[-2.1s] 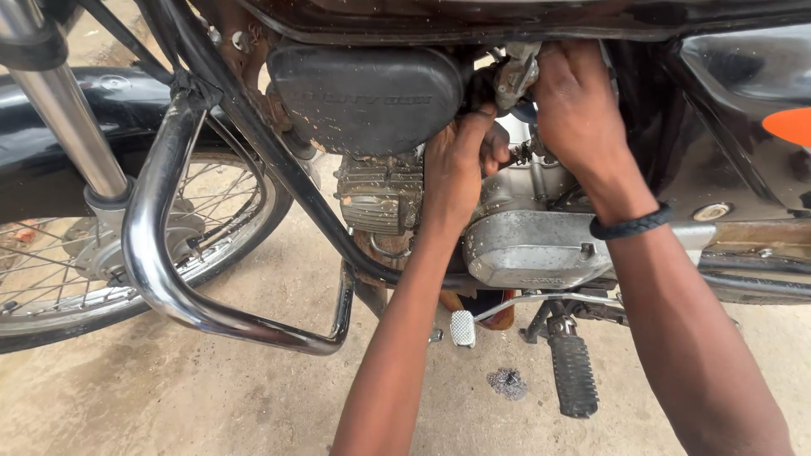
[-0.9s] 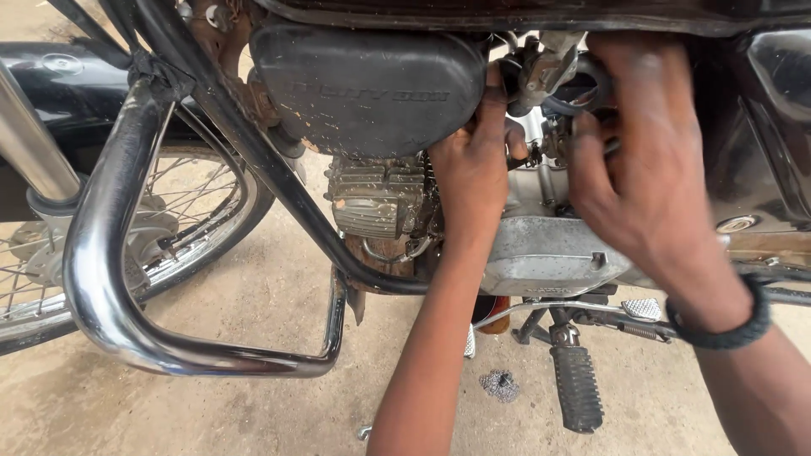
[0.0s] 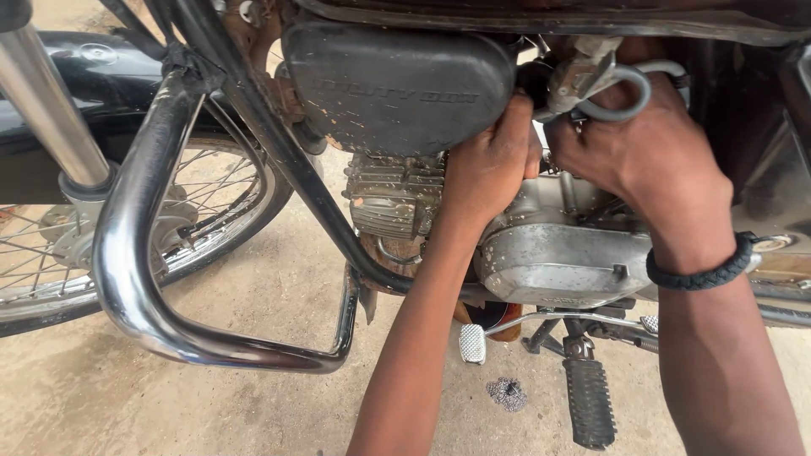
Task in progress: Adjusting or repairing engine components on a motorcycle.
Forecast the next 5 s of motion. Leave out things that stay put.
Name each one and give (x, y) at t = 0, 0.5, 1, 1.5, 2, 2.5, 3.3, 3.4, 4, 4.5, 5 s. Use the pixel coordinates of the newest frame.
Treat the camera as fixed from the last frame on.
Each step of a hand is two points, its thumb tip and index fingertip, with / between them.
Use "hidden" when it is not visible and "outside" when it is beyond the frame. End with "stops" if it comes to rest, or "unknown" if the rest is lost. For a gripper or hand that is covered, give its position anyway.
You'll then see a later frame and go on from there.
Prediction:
left hand: (519, 98)/(525, 161) (522, 97)/(527, 159) (523, 98)/(535, 146) (526, 102)/(528, 168) (522, 110)/(528, 166) (520, 113)/(535, 135) (522, 116)/(533, 142) (518, 112)/(532, 131) (526, 93)/(531, 154) (534, 88)/(534, 159) (534, 86)/(531, 162)
right hand: (593, 117)/(577, 102) (562, 118)/(562, 105) (566, 117)/(561, 110) (555, 128)/(554, 73) (544, 122)/(549, 83) (532, 118)/(539, 84) (544, 135)/(517, 51) (548, 132)/(529, 59) (561, 133)/(552, 96) (558, 132)/(553, 93) (567, 124)/(565, 102)

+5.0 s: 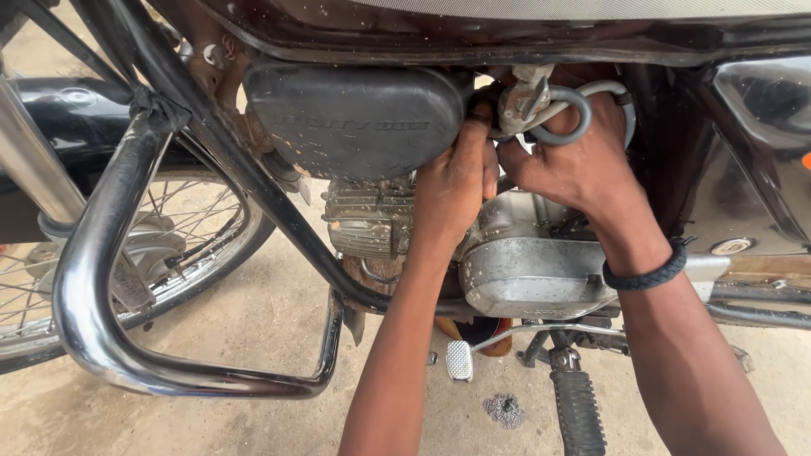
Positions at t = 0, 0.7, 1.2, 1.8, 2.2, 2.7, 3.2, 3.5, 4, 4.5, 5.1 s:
left hand: (480, 113)/(485, 181) (476, 122)/(493, 148) (476, 124)/(489, 171) (472, 125)/(487, 171) (476, 126)/(482, 186) (474, 120)/(491, 165) (478, 120)/(485, 175) (476, 123)/(492, 163) (479, 128)/(496, 153) (474, 126)/(497, 131) (478, 127)/(494, 160)
right hand: (519, 145)/(515, 125) (509, 151)/(502, 116) (510, 151)/(507, 132) (507, 151)/(502, 121) (506, 151)/(501, 125) (505, 144)/(501, 115) (509, 145)/(504, 122) (507, 149)/(504, 129) (508, 148)/(503, 130) (497, 144)/(493, 112) (500, 139)/(490, 94)

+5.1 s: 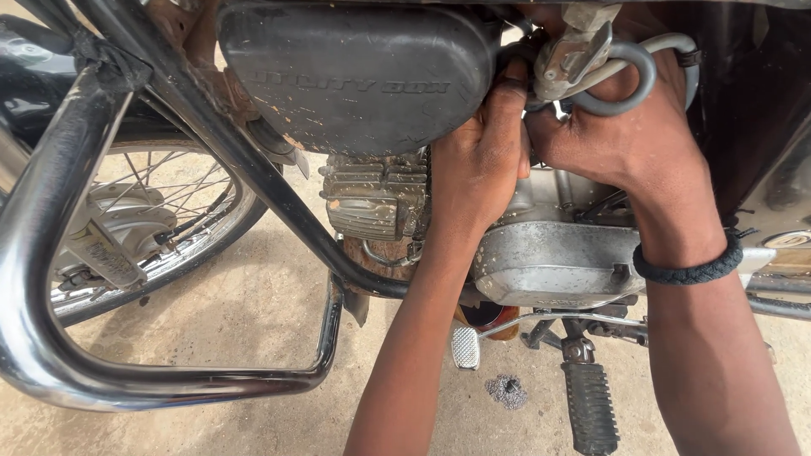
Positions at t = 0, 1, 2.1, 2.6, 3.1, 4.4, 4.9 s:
dark metal carburetor: (530, 142) (526, 142) (528, 145) (530, 152) (532, 156) (534, 160) (538, 163)
left hand: (515, 83)/(532, 125) (518, 84)/(525, 139) (524, 91)/(538, 131) (520, 92)/(534, 118) (526, 98)/(541, 134) (515, 106)/(510, 161) (524, 109)/(519, 165)
right hand: (540, 99)/(533, 40) (541, 107)/(548, 75) (544, 101)/(547, 78) (538, 109)/(545, 91) (542, 112)/(546, 70) (538, 122)/(542, 105) (550, 130)/(554, 103)

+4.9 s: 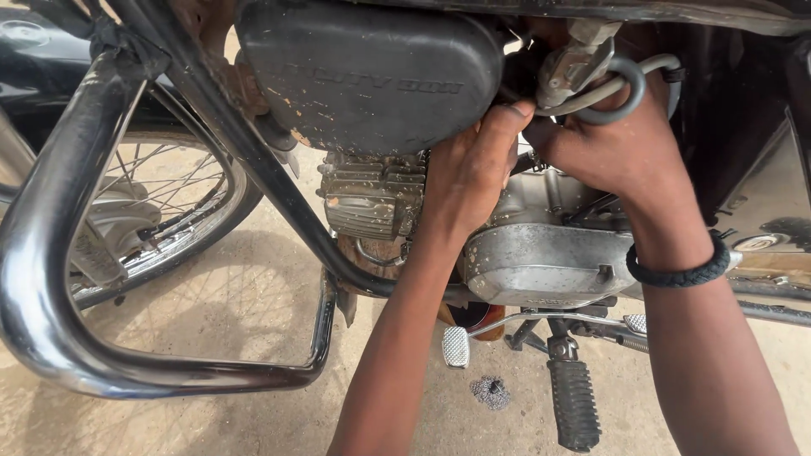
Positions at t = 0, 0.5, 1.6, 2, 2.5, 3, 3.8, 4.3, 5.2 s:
dark metal carburetor: (531, 155) (520, 148) (516, 150) (524, 152) (528, 154) (525, 155) (536, 148) (537, 146) (535, 99)
left hand: (521, 104)/(514, 156) (507, 95)/(508, 155) (522, 111)/(513, 139) (522, 121)/(498, 175) (520, 129)/(507, 169) (505, 145)/(499, 175) (543, 122)/(484, 60) (537, 146)/(485, 68) (511, 129)/(492, 98)
right hand: (542, 125)/(546, 100) (533, 112)/(536, 101) (525, 118)/(538, 101) (531, 122)/(530, 64) (544, 121)/(539, 69) (548, 122)/(552, 106) (557, 86)/(566, 75) (549, 94)/(554, 76) (536, 124)/(525, 94)

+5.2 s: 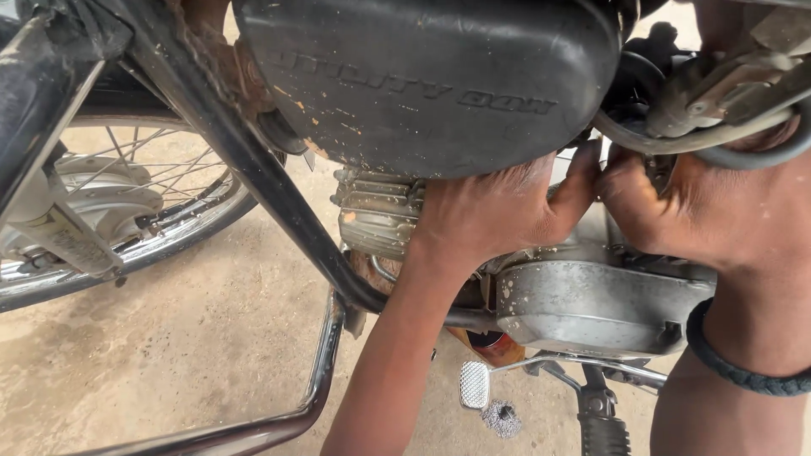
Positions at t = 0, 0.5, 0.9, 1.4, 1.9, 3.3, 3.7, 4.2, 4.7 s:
dark metal carburetor: (629, 127) (623, 124) (622, 118) (614, 113) stops
left hand: (590, 163)/(567, 119) (593, 169)/(566, 147) (597, 157)/(564, 121) (595, 175)/(562, 103) (593, 176)/(559, 116) (577, 172)/(554, 117) (576, 174)/(558, 120) (603, 173)/(573, 100) (599, 174)/(574, 103)
right hand: (624, 159)/(614, 119) (612, 148)/(613, 98) (614, 148)/(631, 83) (613, 167)/(646, 84) (605, 157)/(625, 90) (605, 171)/(650, 72) (606, 168)/(658, 83) (603, 171)/(654, 77) (601, 169)/(641, 75)

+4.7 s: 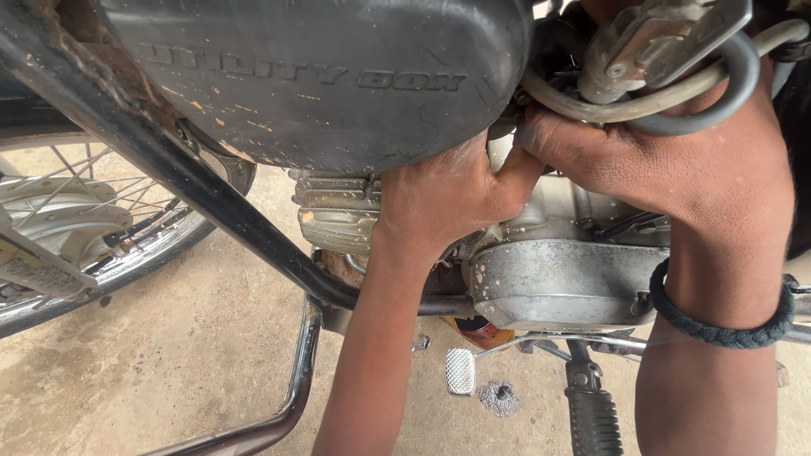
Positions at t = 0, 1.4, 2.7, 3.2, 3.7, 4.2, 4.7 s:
left hand: (544, 147)/(508, 75) (550, 145)/(504, 69) (535, 133)/(503, 87) (555, 141)/(508, 91) (547, 139)/(498, 95) (548, 144)/(506, 99) (547, 144)/(494, 84)
right hand: (538, 141)/(563, 39) (522, 131)/(549, 49) (545, 103)/(551, 82) (544, 118)/(549, 82) (537, 143)/(549, 48) (531, 132)/(540, 70) (524, 148)/(535, 47)

